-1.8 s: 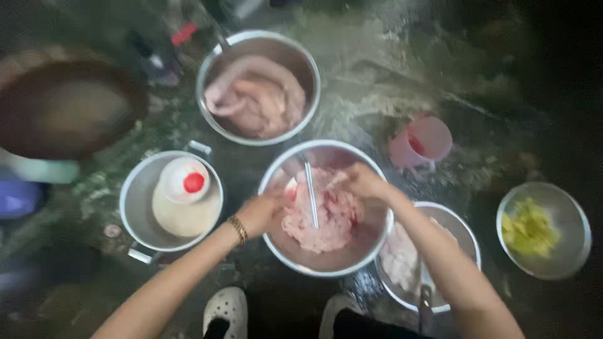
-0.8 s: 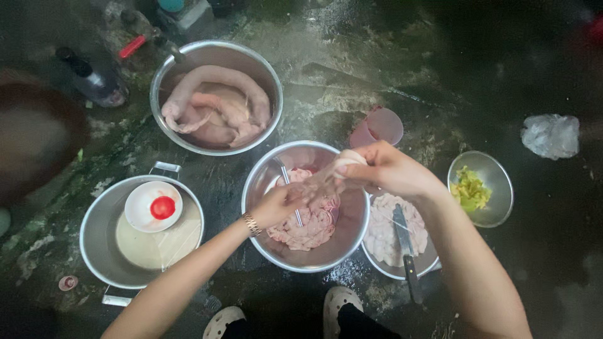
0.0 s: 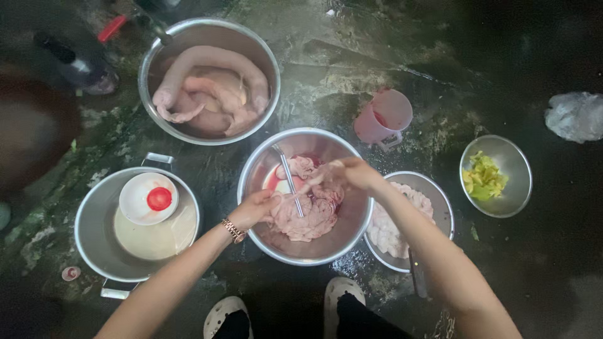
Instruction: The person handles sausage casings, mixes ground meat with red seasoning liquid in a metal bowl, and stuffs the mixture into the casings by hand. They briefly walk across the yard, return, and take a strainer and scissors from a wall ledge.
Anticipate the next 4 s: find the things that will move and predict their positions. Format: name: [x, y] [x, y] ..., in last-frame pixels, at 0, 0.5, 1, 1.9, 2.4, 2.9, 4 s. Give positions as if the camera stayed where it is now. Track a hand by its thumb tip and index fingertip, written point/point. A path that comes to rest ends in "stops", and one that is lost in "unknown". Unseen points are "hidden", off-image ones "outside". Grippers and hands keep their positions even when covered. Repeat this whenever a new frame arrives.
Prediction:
pale pink empty sausage casings: [307, 202] [299, 201] [300, 202] [308, 176] [294, 192] [288, 198] [317, 191]
left hand: [277, 199]/[281, 202] [272, 181]/[269, 176] [280, 209]/[287, 199] [309, 212]/[307, 197] [271, 223]/[278, 221] [293, 255]/[293, 250] [316, 191]/[316, 167]
right hand: [331, 169]/[327, 172] [309, 204]/[304, 195] [312, 212]/[314, 215] [336, 162]/[317, 180] [298, 178]/[298, 185] [302, 186]/[300, 175] [360, 125]/[337, 149]

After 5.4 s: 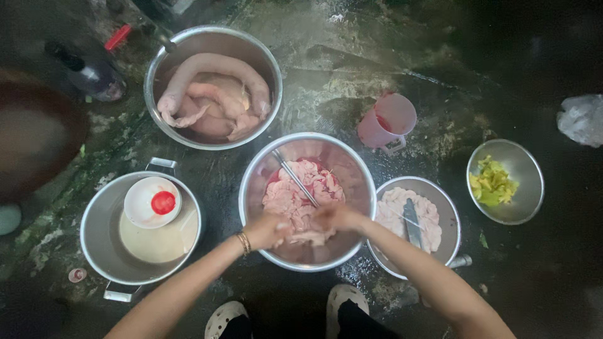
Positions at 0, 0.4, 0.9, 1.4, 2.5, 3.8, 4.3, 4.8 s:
pale pink empty sausage casings: [301, 202] [298, 207] [308, 206] [315, 198] [305, 209] [300, 205] [298, 204] [286, 197]
pink plastic measuring jug: [387, 121] [387, 121] [387, 121] [387, 121] [387, 121] [387, 121] [387, 121] [381, 97]
left hand: [289, 232]/[288, 232] [280, 250]/[282, 242] [299, 197]/[302, 174] [316, 195]/[319, 195] [318, 186]/[322, 177] [279, 193]/[281, 197] [275, 225]/[284, 215] [271, 240]/[276, 230]
right hand: [316, 222]/[314, 220] [307, 169]/[303, 164] [325, 165]/[319, 170] [409, 95]/[396, 91] [323, 163]/[317, 167] [319, 203]/[314, 202] [339, 187]/[337, 180] [391, 120]/[383, 126]

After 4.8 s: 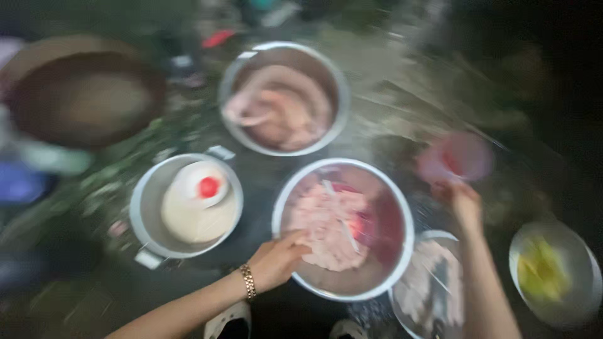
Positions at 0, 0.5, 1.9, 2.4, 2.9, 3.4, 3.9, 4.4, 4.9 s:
pink plastic measuring jug: [455, 160] [178, 254] [114, 280] stops
dark plastic bottle: hidden [40, 254] [50, 247] [93, 204] [111, 202] stops
small white bowl: [203, 185] [203, 185] [218, 173] [195, 183] [182, 199] [184, 205] [186, 207] stops
left hand: [298, 262]/[305, 254] [184, 281]/[185, 272] [81, 258]/[27, 239] [99, 224]/[66, 191] [114, 223]/[104, 187] [116, 225]/[107, 188] [113, 225]/[106, 189] stops
right hand: [450, 178]/[439, 181] [287, 235]/[277, 242] [238, 186]/[253, 189] [225, 181]/[227, 185] [217, 195]/[222, 200] [219, 198]/[225, 203] [219, 200]/[223, 201] stops

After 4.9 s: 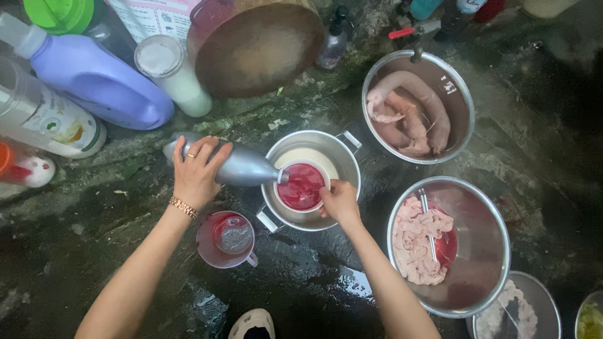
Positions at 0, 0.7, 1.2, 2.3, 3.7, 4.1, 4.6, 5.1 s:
pink plastic measuring jug: [225, 239] [225, 239] [225, 239] [225, 239] [245, 235] stops
dark plastic bottle: [229, 163] [237, 165] [158, 154] [168, 154] stops
small white bowl: [301, 186] [298, 184] [279, 186] [230, 215] [313, 164] [298, 175] [284, 191] [255, 207]
left hand: [217, 179]/[229, 146] [228, 179]/[226, 144] [196, 172]/[150, 152] [202, 198]/[194, 187] [222, 236]/[216, 225] [209, 237]/[211, 229] [220, 237]/[217, 222] [225, 241]/[220, 222]
right hand: [323, 189]/[319, 192] [321, 188]/[317, 191] [304, 195]/[301, 183] [255, 231]/[255, 194] [321, 178]/[333, 154] [309, 188]/[312, 170] [304, 203]/[302, 176] [269, 222]/[277, 187]

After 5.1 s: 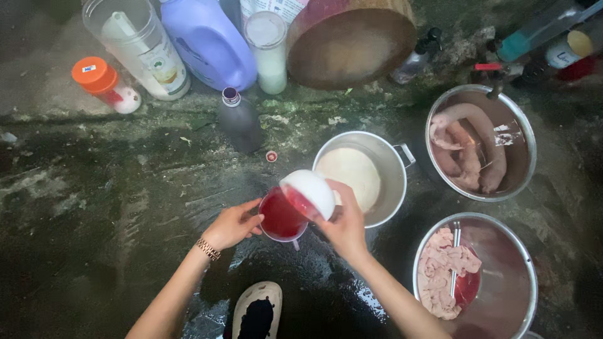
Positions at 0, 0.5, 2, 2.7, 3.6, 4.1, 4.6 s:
pair of metal chopsticks: [455, 259] [455, 259] [455, 259] [455, 259] [450, 258] [602, 338] outside
pink plastic measuring jug: [282, 216] [282, 215] [283, 216] [285, 229] [369, 333] outside outside
small white bowl: [308, 195] [345, 169] [313, 194] [359, 178] [346, 206] stops
left hand: [261, 217]/[260, 200] [262, 219]/[261, 202] [263, 219]/[262, 203] [262, 229]/[274, 213] [350, 317]/[364, 304] outside outside
right hand: [311, 213]/[328, 183] [354, 187]/[368, 168] [328, 212]/[335, 177] [365, 190]/[368, 184] [439, 252]/[446, 247] [557, 315]/[560, 311] outside

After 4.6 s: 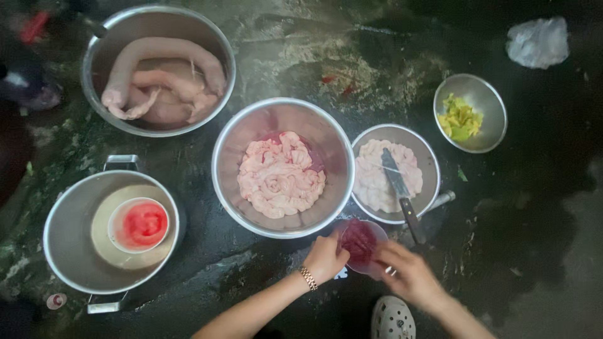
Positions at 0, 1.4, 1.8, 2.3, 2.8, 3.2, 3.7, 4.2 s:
pale pink empty sausage casings: [280, 176] [282, 179] [305, 181] [292, 182] [282, 184] [278, 182] stops
pair of metal chopsticks: [379, 262] [371, 269] [378, 272] [377, 273] [373, 272] [375, 281] [373, 278] [369, 276]
left hand: [346, 249]/[344, 227] [291, 129]/[285, 141] [299, 90]/[295, 111] [270, 122]/[279, 135] [296, 156]/[291, 152] [310, 153]/[304, 154] [297, 163]/[298, 158] [278, 176]/[278, 173]
right hand: [375, 267]/[373, 256] [360, 269]/[360, 266] [364, 271]/[361, 265] [357, 268]/[355, 263] [362, 269]/[359, 264] [363, 280]/[359, 272] [359, 276]/[359, 274] [360, 271]/[361, 267]

